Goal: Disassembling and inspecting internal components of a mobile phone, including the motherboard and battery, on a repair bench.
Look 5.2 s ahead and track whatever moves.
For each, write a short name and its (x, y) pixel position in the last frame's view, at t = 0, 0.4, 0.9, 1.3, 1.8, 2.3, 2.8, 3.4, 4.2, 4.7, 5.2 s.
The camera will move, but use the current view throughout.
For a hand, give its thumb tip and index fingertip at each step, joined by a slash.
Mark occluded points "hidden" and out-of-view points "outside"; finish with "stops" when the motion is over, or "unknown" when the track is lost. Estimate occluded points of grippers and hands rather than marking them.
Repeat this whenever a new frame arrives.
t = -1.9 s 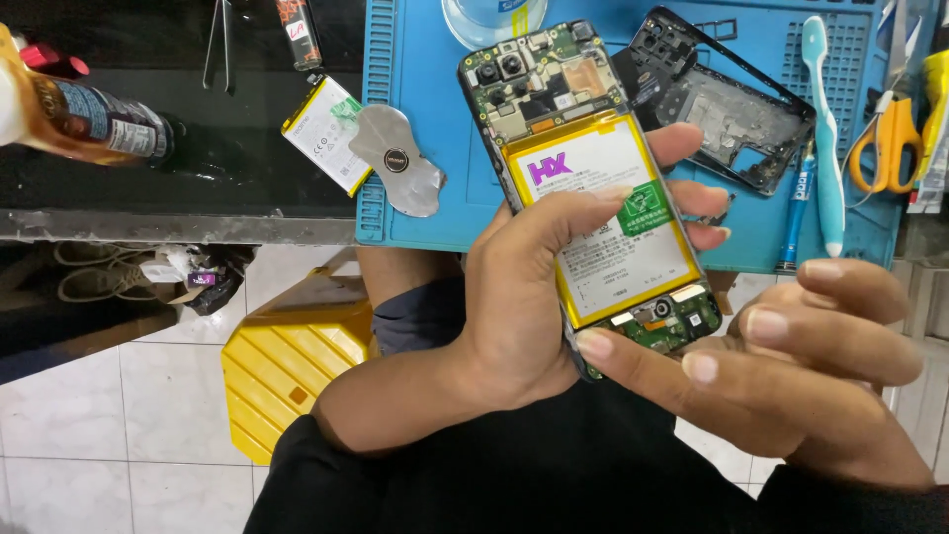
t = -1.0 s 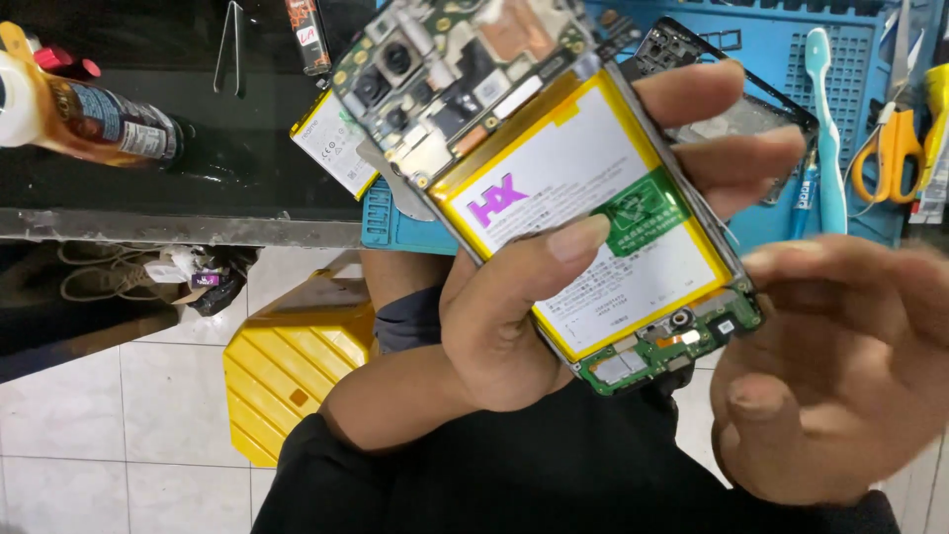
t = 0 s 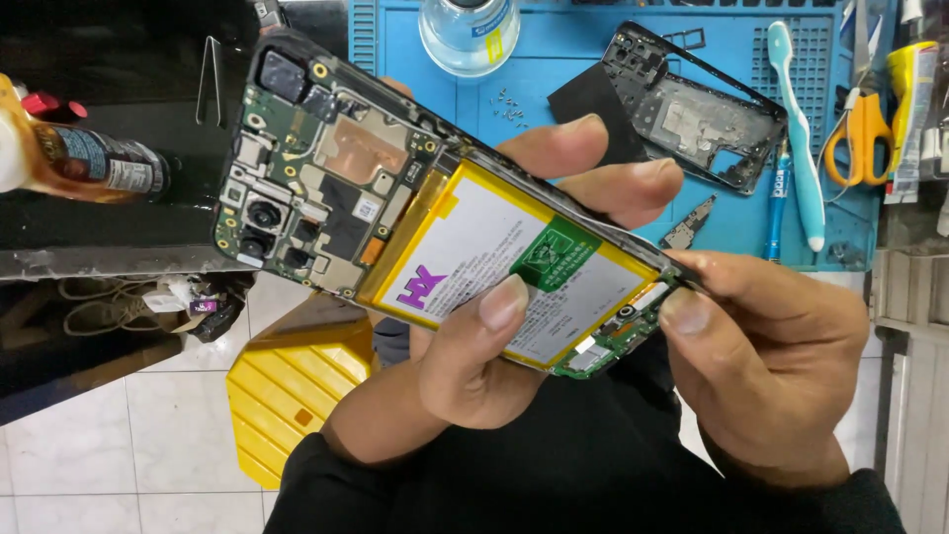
opened smartphone with exposed battery: (452, 218) (444, 215) (590, 293) (631, 304) (641, 318) (627, 349) (621, 362) (629, 361) (640, 294) (641, 294) (665, 322)
left hand: (529, 328)/(505, 293) (473, 274)/(491, 140) (525, 351)/(520, 284) (619, 329)/(614, 220) (631, 349)/(619, 256) (618, 271)/(612, 248) (620, 262)/(614, 248) (639, 270)/(628, 251) (641, 329)/(636, 264) (642, 326)/(639, 274) (627, 330)/(648, 290)
right hand: (682, 303)/(689, 259) (652, 325)/(598, 231) (777, 240)/(771, 165) (706, 267)/(714, 206) (702, 279)/(709, 254) (791, 286)/(699, 232) (722, 277)/(748, 198) (680, 275)/(764, 173) (679, 308)/(684, 215) (667, 304)/(678, 250) (677, 354)/(699, 282)

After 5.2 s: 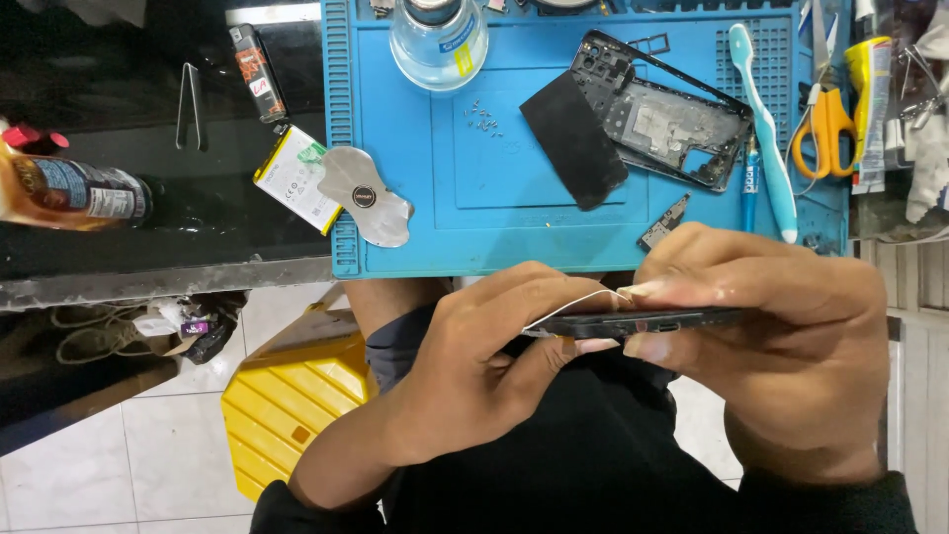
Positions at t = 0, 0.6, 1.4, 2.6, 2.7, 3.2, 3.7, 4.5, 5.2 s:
opened smartphone with exposed battery: (626, 323) (599, 301) (617, 304) (605, 308) (611, 312) (601, 314) (531, 319) (464, 215) (476, 229)
left hand: (590, 333)/(609, 294) (598, 341)/(601, 285) (592, 329)/(598, 271) (606, 343)/(609, 289) (605, 346)/(614, 292) (611, 345)/(602, 324) (423, 200)/(545, 229) (471, 221)/(459, 117) (480, 227)/(492, 128)
right hand: (641, 354)/(655, 284) (623, 331)/(639, 253) (589, 333)/(612, 282) (616, 327)/(618, 264) (624, 334)/(625, 271) (625, 321)/(614, 243) (649, 253)/(629, 197) (682, 213)/(678, 171) (664, 252)/(666, 207)

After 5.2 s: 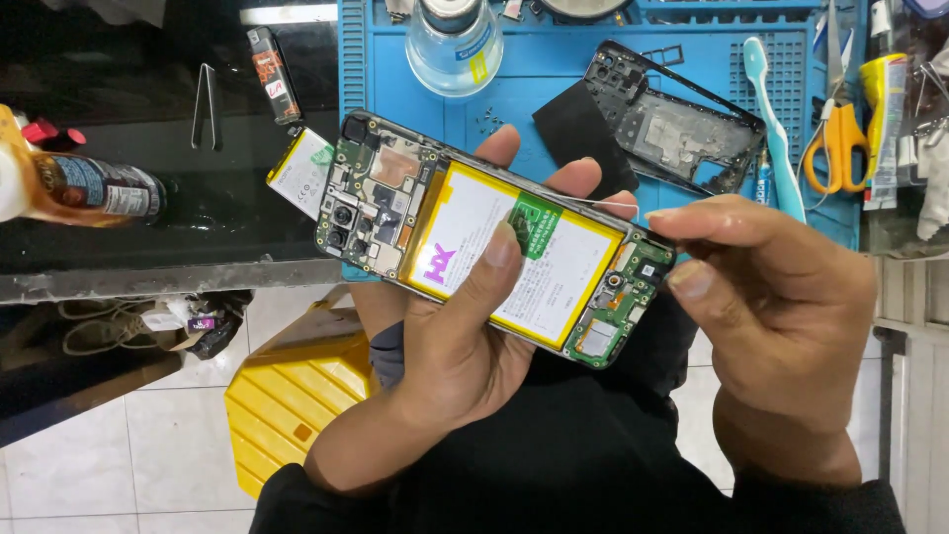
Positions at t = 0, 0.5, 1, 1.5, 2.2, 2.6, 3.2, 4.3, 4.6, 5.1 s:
opened smartphone with exposed battery: (494, 240) (479, 246) (477, 253) (521, 258) (561, 272) (569, 270) (577, 275) (581, 277) (583, 277) (592, 277)
left hand: (501, 241)/(513, 141) (512, 267)/(505, 156) (513, 277)/(513, 158) (526, 233)/(582, 171) (570, 236)/(625, 203) (578, 238)/(633, 207) (584, 242)/(650, 220) (587, 242)/(649, 221) (590, 244)/(653, 218) (599, 244)/(660, 222)
right hand: (681, 268)/(684, 224) (680, 269)/(718, 220) (710, 238)/(662, 190) (665, 395)/(689, 305) (678, 354)/(661, 323) (680, 382)/(664, 327) (678, 383)/(674, 336) (675, 362)/(673, 329) (677, 348)/(677, 340) (679, 353)/(687, 343)

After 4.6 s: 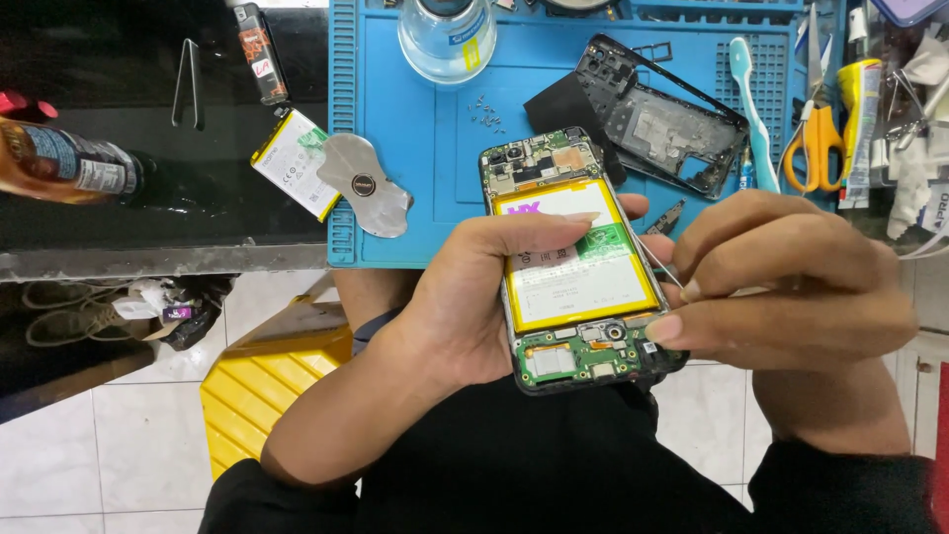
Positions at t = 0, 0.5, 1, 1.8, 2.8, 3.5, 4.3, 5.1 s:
opened smartphone with exposed battery: (577, 261) (586, 261) (585, 261) (589, 250) (577, 246) (493, 168) (493, 192) (502, 202)
left hand: (585, 226)/(646, 204) (594, 226)/(653, 208) (592, 223)/(651, 202) (594, 210)/(655, 193) (583, 212)/(641, 177) (540, 204)/(505, 57) (534, 258)/(501, 86) (587, 299)/(571, 154)
right hand: (668, 331)/(668, 324) (669, 336)/(678, 326) (683, 360)/(682, 319) (672, 333)/(675, 299) (659, 325)/(669, 310) (630, 255)/(674, 172) (649, 344)/(618, 309) (656, 367)/(623, 263)

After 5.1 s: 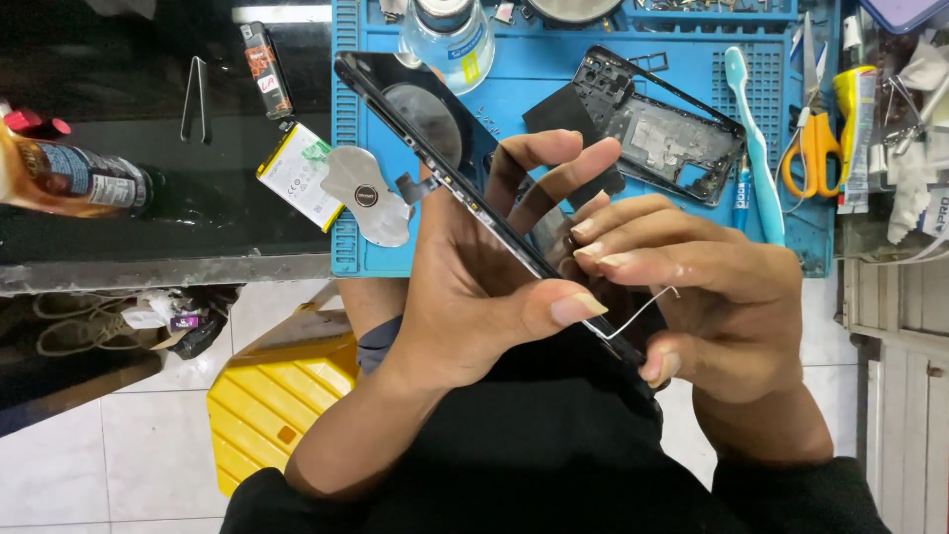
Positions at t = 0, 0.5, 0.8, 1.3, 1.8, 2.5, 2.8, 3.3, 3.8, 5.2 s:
opened smartphone with exposed battery: (497, 211) (482, 202) (478, 195) (482, 186) (539, 170) (515, 152) (528, 191) (508, 197) (536, 152) (522, 124)
left hand: (579, 305)/(563, 163) (570, 299)/(551, 143) (570, 284)/(544, 135) (584, 262)/(545, 138) (622, 248)/(451, 60) (521, 189)/(468, 138) (542, 223)/(525, 190) (507, 197)/(484, 164) (537, 132)/(517, 107) (536, 104)/(505, 73)
right hand: (650, 371)/(616, 270) (652, 355)/(631, 274) (656, 335)/(638, 263) (658, 318)/(670, 244) (669, 293)/(675, 197) (686, 199)/(651, 158) (720, 136)/(722, 91) (573, 202)/(558, 176) (627, 226)/(651, 197) (665, 218)/(663, 202)

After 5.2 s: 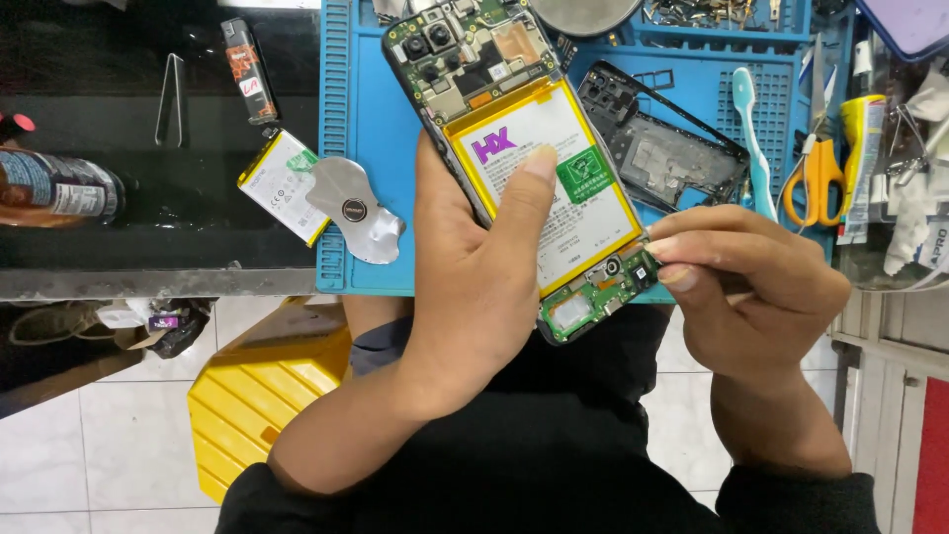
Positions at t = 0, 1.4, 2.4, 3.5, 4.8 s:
opened smartphone with exposed battery: (525, 166) (624, 195) (652, 230) (662, 247) (550, 153)
left hand: (541, 157)/(509, 114) (624, 164)/(637, 134) (654, 195)/(667, 194) (663, 216)/(686, 210) (549, 121)/(536, 97)
right hand: (670, 269)/(668, 249) (733, 333)/(719, 266) (750, 383)/(735, 298) (747, 404)/(742, 310) (653, 253)/(662, 220)

